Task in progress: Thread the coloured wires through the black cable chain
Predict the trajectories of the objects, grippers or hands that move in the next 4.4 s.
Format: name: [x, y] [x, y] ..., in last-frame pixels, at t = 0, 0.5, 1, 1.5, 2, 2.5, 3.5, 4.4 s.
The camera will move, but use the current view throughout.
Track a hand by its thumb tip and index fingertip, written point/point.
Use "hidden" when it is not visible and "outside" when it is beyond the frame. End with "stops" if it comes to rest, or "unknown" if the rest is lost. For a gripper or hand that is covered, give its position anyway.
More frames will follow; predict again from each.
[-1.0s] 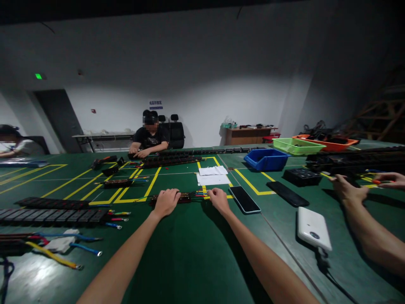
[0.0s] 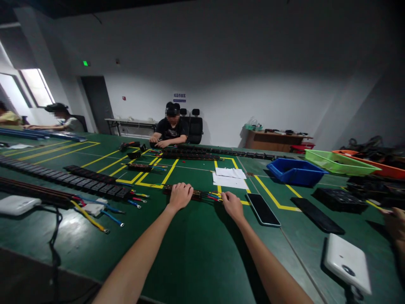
right hand: [223, 193]/[222, 201] [222, 194]/[222, 201] [220, 190]/[222, 197] [225, 192]/[224, 195] [225, 196]/[224, 199] [222, 195]/[222, 202] [228, 200]/[221, 194] [228, 200]/[222, 192]

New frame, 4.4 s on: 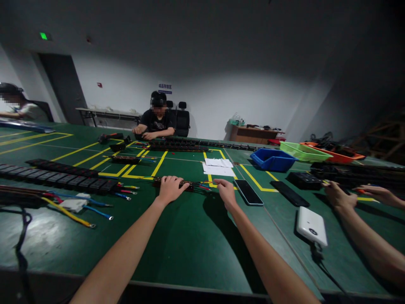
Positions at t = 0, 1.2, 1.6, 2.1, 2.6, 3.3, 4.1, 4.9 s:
right hand: [218, 187]/[212, 181] [216, 186]/[214, 190] [215, 182]/[212, 180] [216, 187]/[215, 190] [215, 184]/[213, 187] [214, 189]/[214, 189] [214, 191]/[212, 192] [212, 189]/[213, 193]

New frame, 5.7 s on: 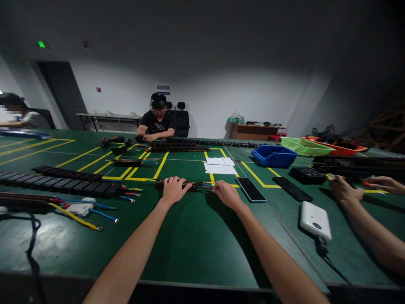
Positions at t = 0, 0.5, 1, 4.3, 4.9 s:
left hand: [191, 184]/[186, 182] [191, 183]/[185, 182] [191, 183]/[185, 182] [205, 191]/[201, 191] [192, 189]/[186, 177]

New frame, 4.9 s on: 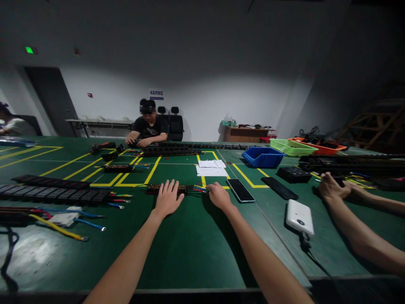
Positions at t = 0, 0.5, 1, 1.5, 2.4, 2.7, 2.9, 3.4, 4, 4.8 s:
left hand: [183, 194]/[178, 182] [183, 194]/[178, 182] [183, 193]/[179, 182] [183, 193]/[179, 179] [180, 192]/[169, 181] [179, 191]/[169, 181] [178, 191]/[169, 182] stops
right hand: [211, 190]/[206, 189] [212, 190]/[207, 188] [212, 191]/[206, 190] [212, 190]/[206, 184] [210, 192]/[204, 184] [211, 189]/[206, 181] [211, 190]/[206, 180] [211, 192]/[205, 185] stops

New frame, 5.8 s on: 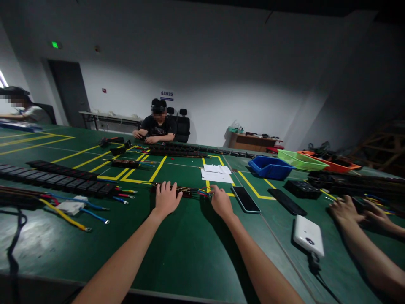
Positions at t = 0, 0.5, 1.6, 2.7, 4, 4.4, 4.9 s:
right hand: [216, 196]/[210, 187] [215, 197]/[209, 189] [212, 196]/[210, 193] [211, 192]/[211, 197] [211, 189]/[209, 196] [212, 190]/[209, 196] [213, 191]/[209, 192]

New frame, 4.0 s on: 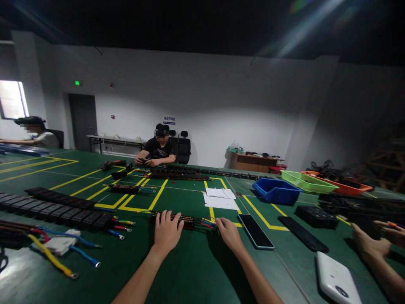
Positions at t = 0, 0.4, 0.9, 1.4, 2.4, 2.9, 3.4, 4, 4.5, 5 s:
short black cable chain with coloured wires: [178, 221] [177, 222] [178, 221] [179, 222] [155, 208] [129, 203] [118, 199] [105, 194] stops
short black cable chain with coloured wires: [125, 189] [125, 189] [125, 189] [125, 189] [125, 189] [125, 189] [125, 189] [131, 189] [163, 200] [172, 209]
left hand: [182, 221]/[180, 214] [182, 220]/[180, 214] [182, 221]/[179, 214] [184, 223]/[183, 215] [158, 209]/[157, 207] [134, 201]/[134, 200] unknown
right hand: [217, 218]/[215, 227] [218, 220]/[215, 226] [219, 220]/[215, 221] [219, 222]/[217, 224] [213, 215]/[212, 216] [209, 219]/[208, 221] [205, 223]/[203, 225] [205, 222]/[201, 223] [204, 221]/[200, 221] [206, 228]/[201, 229]

